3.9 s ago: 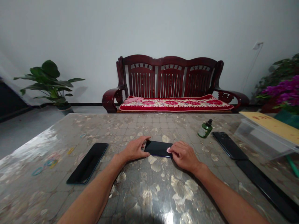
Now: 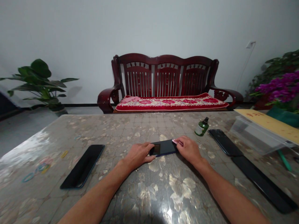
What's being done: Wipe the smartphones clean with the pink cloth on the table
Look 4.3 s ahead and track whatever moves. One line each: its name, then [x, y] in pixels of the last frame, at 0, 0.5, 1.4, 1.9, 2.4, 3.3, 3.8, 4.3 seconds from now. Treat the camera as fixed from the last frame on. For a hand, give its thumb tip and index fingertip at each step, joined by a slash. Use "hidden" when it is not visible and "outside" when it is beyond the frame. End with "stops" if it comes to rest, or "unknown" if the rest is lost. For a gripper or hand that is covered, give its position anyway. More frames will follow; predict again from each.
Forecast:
purple-backed smartphone: [163, 148] [166, 145] [162, 135] [160, 140] [161, 142] [163, 142] [164, 142] [166, 142]
small pink cloth: [175, 141] [178, 138] [181, 135] [182, 134] [180, 136] [174, 137] [173, 136] [166, 141]
left hand: [153, 157]/[153, 148] [152, 151]/[153, 146] [150, 135]/[149, 136] [148, 138]/[148, 144] [159, 156]/[152, 144] [161, 154]/[154, 147] [162, 155]/[155, 146] [164, 152]/[159, 140]
right hand: [178, 143]/[174, 142] [176, 136]/[176, 138] [181, 134]/[180, 132] [183, 133]/[181, 131] [180, 135]/[178, 133] [174, 137]/[172, 137] [173, 136]/[172, 136] [169, 142]/[164, 142]

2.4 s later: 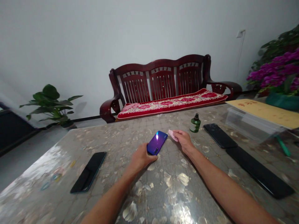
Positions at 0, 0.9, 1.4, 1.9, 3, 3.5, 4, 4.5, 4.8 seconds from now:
purple-backed smartphone: [157, 143] [158, 143] [160, 143] [162, 142] [159, 144] [158, 147] [161, 148] [162, 146] [162, 145]
small pink cloth: [173, 135] [168, 137] [167, 136] [161, 141] [155, 141] [155, 137] [157, 136] [159, 137] [160, 142]
left hand: [155, 157]/[149, 146] [157, 154]/[150, 148] [159, 155]/[151, 148] [160, 152]/[154, 141] [161, 153]/[152, 141] [163, 158]/[154, 148] [161, 159]/[158, 151] stops
right hand: [173, 134]/[172, 132] [167, 136]/[167, 137] [166, 135]/[167, 136] [164, 142]/[160, 143] [158, 140]/[155, 142] [158, 136]/[155, 137] [159, 136]/[156, 138] [161, 137]/[159, 139] [163, 141]/[159, 143]

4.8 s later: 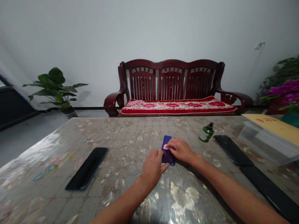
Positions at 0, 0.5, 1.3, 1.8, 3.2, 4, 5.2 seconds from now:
purple-backed smartphone: [169, 151] [169, 150] [165, 152] [162, 144] [159, 141] [157, 150] [156, 151]
small pink cloth: [167, 147] [173, 136] [171, 139] [165, 141] [169, 133] [171, 142] [176, 143]
left hand: [166, 164]/[164, 156] [168, 164]/[164, 156] [167, 166]/[166, 150] [158, 155]/[161, 148] [150, 148]/[152, 141] [150, 141]/[146, 133] [149, 141]/[162, 146]
right hand: [170, 146]/[166, 147] [174, 137]/[171, 137] [172, 139]/[169, 139] [169, 143]/[164, 142] [168, 133]/[166, 132] [167, 145]/[167, 144] [174, 145]/[171, 140]

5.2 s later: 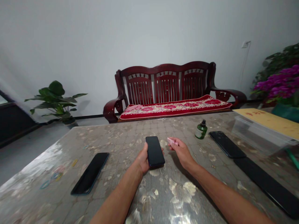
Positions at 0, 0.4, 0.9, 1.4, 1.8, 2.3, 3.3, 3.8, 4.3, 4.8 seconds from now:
purple-backed smartphone: [155, 152] [158, 155] [158, 155] [158, 155] [158, 156] [158, 155] [159, 155] [160, 156] [159, 154] [159, 153]
small pink cloth: [172, 142] [162, 154] [164, 154] [163, 156] [162, 158] [161, 149] [155, 142] [154, 144] [155, 154] [159, 158]
left hand: [147, 142]/[160, 146] [153, 146]/[160, 149] unknown
right hand: [170, 144]/[167, 140] [165, 155]/[159, 154] [166, 156]/[160, 152] [165, 157]/[159, 156] [164, 158]/[158, 159] [163, 149]/[159, 152] [157, 142]/[155, 144] [156, 144]/[153, 147] [159, 153]/[155, 155] [162, 157]/[158, 158]

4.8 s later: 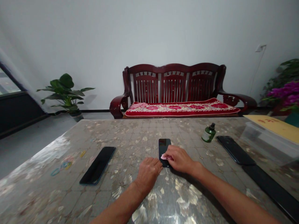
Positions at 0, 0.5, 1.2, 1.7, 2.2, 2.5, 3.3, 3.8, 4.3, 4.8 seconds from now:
small pink cloth: [164, 157] [163, 157] [165, 146] [165, 147] [165, 147] [164, 156] [164, 147] [163, 144] [162, 153] [176, 149]
right hand: [168, 156]/[164, 157] [167, 156]/[162, 157] [168, 148]/[164, 149] [168, 149]/[164, 150] [169, 149]/[165, 150] [168, 155]/[164, 157] [169, 148]/[164, 149] [167, 145]/[162, 146] [168, 154]/[162, 155] [177, 149]/[175, 151]

